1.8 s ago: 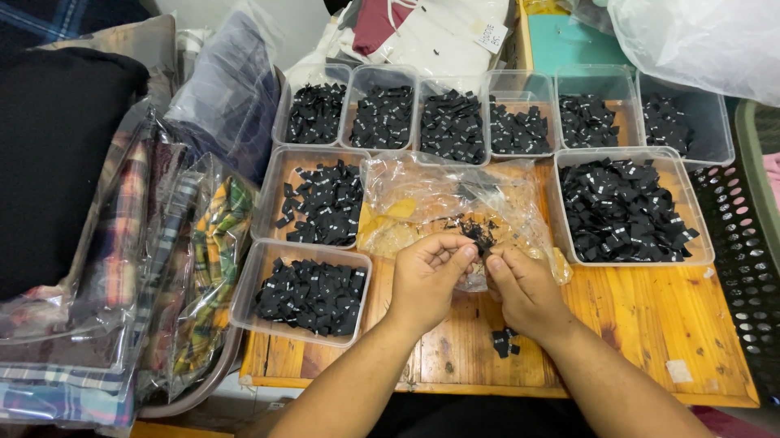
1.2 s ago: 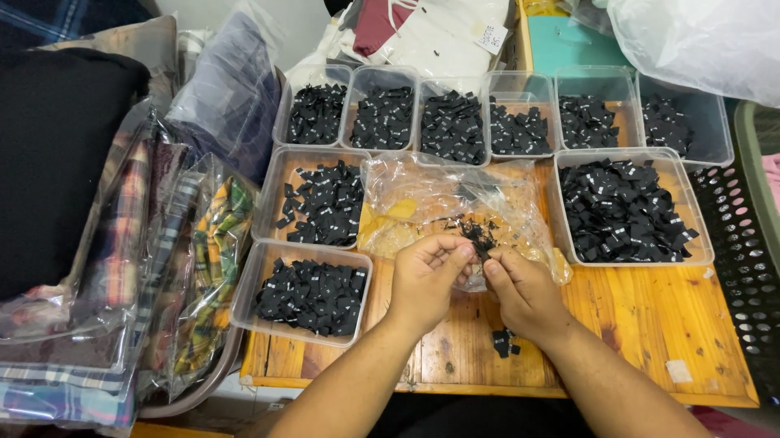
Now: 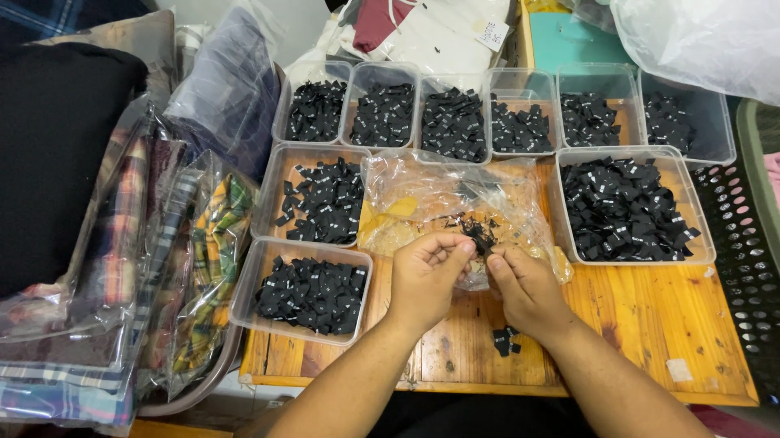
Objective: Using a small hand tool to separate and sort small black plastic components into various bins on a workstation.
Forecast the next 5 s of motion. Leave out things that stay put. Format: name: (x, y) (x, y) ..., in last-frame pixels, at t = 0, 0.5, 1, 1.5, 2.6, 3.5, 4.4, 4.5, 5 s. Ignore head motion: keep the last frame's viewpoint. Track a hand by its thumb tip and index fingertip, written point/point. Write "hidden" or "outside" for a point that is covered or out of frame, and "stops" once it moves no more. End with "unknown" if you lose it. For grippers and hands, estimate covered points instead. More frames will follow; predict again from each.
right hand: (495, 253)/(484, 277) (501, 247)/(484, 273) (489, 259)/(479, 275) (490, 256)/(480, 272) (489, 256)/(482, 275) (487, 259)/(482, 272) (488, 257)/(482, 271) (486, 256)/(481, 270) (512, 248)/(490, 264)

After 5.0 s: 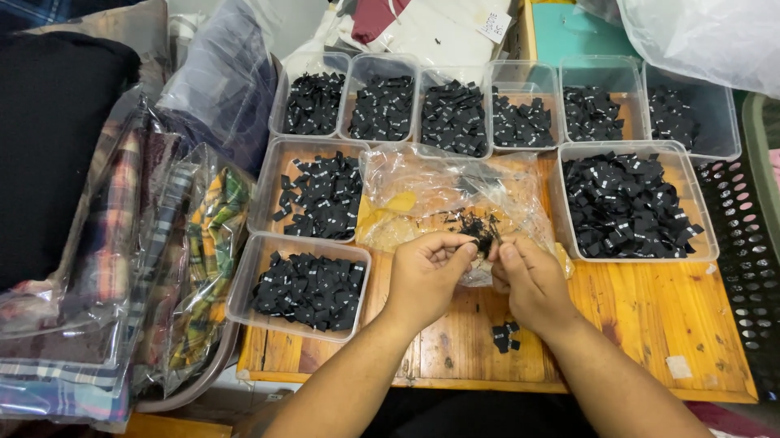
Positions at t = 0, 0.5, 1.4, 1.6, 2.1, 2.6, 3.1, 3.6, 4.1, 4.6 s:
small dark metal snips: (496, 236) (508, 248) (517, 247) (517, 245) (516, 244) (521, 241) (519, 244) (489, 251) stops
left hand: (470, 245)/(475, 236) (481, 261)/(483, 244) (479, 253)/(478, 239) (480, 258)/(476, 225) (487, 263)/(486, 232) (477, 248)/(480, 235) (484, 253)/(486, 236) (470, 242)/(473, 237) stops
right hand: (513, 244)/(490, 260) (490, 253)/(488, 246) (496, 251)/(492, 240) (494, 250)/(491, 239) (496, 248)/(492, 243) (497, 249)/(492, 244) (493, 249)/(489, 246) (497, 252)/(484, 267) (492, 258)/(483, 273) (492, 257)/(485, 275)

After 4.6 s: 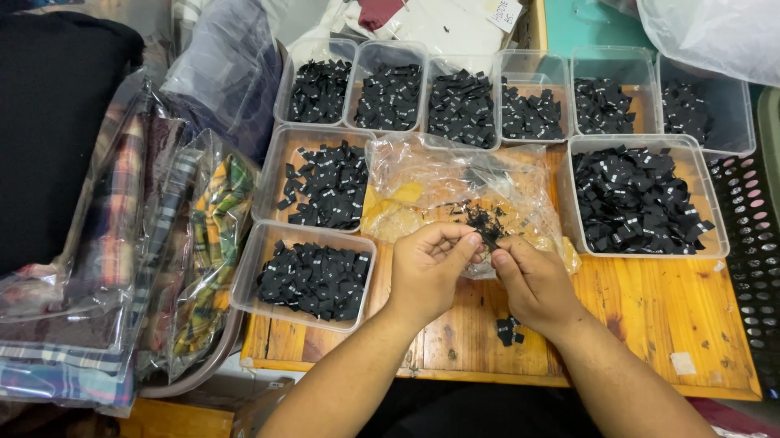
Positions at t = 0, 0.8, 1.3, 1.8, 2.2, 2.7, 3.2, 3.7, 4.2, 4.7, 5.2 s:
small dark metal snips: (492, 245) (493, 242) (491, 242) (495, 240) (513, 239) (511, 241) (526, 239) (525, 236) (533, 243) stops
small black plastic piece: (480, 236) (479, 235) (480, 235) (476, 230) (468, 225) (464, 231) hidden hidden hidden hidden hidden
left hand: (474, 235)/(476, 231) (472, 234)/(476, 230) (475, 232)/(478, 231) (470, 230)/(476, 224) (440, 225)/(473, 219) (466, 242)/(473, 229) (354, 214)/(355, 195) (340, 215)/(347, 211) (355, 232)/(342, 203) (506, 340)/(505, 318) (502, 318)/(508, 292)
right hand: (499, 250)/(491, 268) (501, 247)/(488, 269) (501, 245)/(490, 271) (510, 244)/(492, 265) (515, 259)/(512, 236) (522, 254)/(519, 233) (525, 253)/(526, 233) (528, 252)/(531, 231) (532, 255)/(536, 232) (531, 256)/(536, 232) (524, 253)/(530, 229)

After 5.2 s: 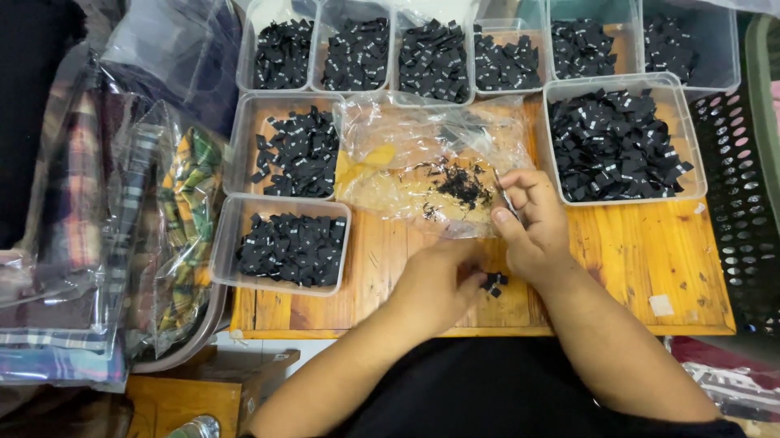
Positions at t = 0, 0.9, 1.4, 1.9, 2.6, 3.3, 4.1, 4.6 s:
small dark metal snips: (506, 198) (494, 199) (499, 194) (496, 198) (502, 197) (474, 205) (465, 206) (464, 203)
small black plastic piece: hidden (463, 209) (467, 201) (465, 205) (457, 199) stops
left hand: (481, 275)/(486, 249) (452, 198)/(461, 205) (447, 199)/(464, 184) (458, 202)/(462, 188) (464, 206)/(463, 187) (447, 193)/(452, 187) (453, 196)/(454, 191) (452, 196)/(452, 193)
right hand: (500, 209)/(506, 184) (471, 213)/(470, 206) (471, 209)/(473, 205) (469, 214)/(471, 205) (476, 206)/(474, 201) (482, 209)/(464, 221) (474, 209)/(461, 228) (476, 205)/(463, 227)

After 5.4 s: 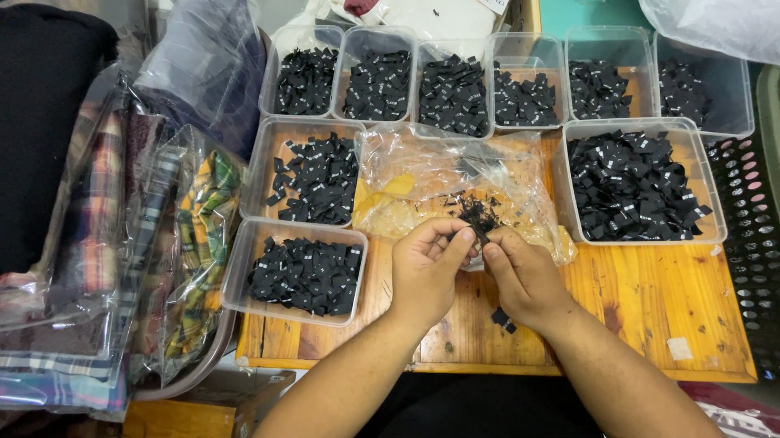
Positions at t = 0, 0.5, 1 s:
small dark metal snips: (481, 238) (493, 233) (521, 236)
left hand: (470, 233)/(471, 228) (482, 236)/(480, 227) (486, 249)/(481, 212)
right hand: (491, 241)/(478, 258) (509, 237)/(490, 256) (494, 238)/(491, 238)

